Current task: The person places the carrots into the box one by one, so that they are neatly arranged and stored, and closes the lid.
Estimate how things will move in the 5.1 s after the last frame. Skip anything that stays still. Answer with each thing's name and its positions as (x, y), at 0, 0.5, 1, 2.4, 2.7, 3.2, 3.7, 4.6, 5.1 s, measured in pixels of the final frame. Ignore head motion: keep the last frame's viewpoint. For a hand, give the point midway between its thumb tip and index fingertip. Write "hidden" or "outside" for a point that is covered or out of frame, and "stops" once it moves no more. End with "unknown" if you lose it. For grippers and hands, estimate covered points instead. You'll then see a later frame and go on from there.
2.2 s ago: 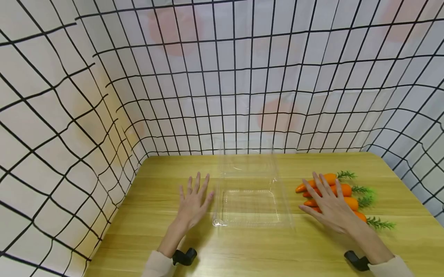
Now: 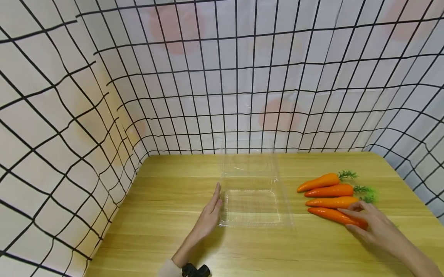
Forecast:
dark orange toy carrot: (331, 207) (316, 200) (305, 194) (254, 188) (250, 191) (247, 193) (246, 193) (250, 194) (250, 194)

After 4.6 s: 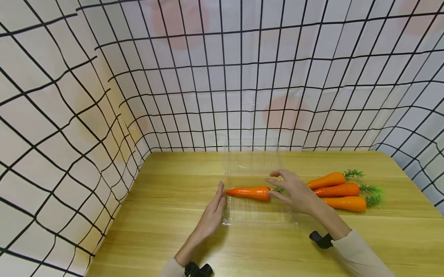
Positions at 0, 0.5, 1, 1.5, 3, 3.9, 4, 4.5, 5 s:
light orange toy carrot: (342, 203) (342, 203) (342, 203) (342, 203) (338, 204) (335, 204) (334, 204) (330, 204) (324, 197)
right hand: (269, 186) (291, 189) (310, 193) (324, 194) (348, 206) (347, 208) (346, 208) (341, 205) (336, 200)

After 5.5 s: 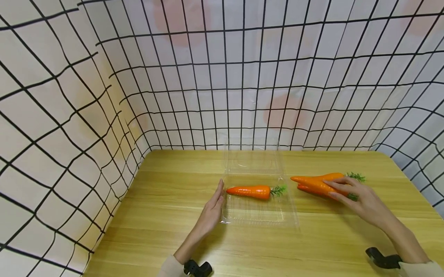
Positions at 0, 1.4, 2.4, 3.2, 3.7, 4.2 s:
light orange toy carrot: (318, 184) (276, 186) (257, 196) (252, 199) stops
right hand: (330, 189) (287, 188) (264, 194) (257, 198) stops

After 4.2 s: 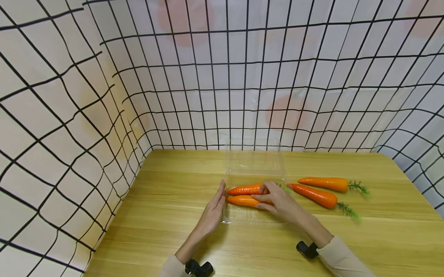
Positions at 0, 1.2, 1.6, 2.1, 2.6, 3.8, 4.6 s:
right hand: (257, 200) (287, 195) (301, 195) (318, 196) (325, 195) (320, 196) (325, 192)

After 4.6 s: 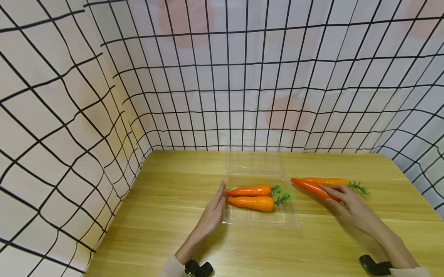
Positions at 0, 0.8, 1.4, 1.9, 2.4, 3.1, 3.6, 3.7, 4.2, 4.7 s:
dark orange toy carrot: (316, 189) (312, 179) (296, 183) (278, 193) (270, 204) (261, 212) (256, 212) (256, 212) (252, 213) (253, 215)
right hand: (325, 192) (324, 184) (308, 187) (293, 195) (281, 204) (269, 209) (265, 210) (264, 210) (261, 211) (260, 211)

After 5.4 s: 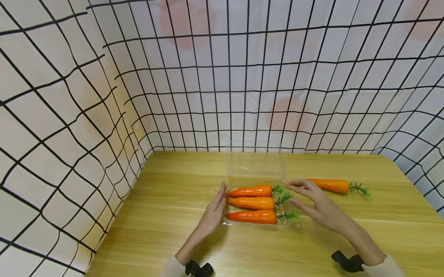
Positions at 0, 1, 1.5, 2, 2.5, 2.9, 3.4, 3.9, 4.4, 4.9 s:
light orange toy carrot: (330, 185) (330, 185) (330, 185) (325, 184) (326, 183) (326, 184) (322, 183) (316, 179) (298, 173) (274, 183)
right hand: (290, 193) (323, 182) (330, 183) (333, 185) (333, 183) (333, 183) (329, 182) (324, 179) (310, 175) (284, 184)

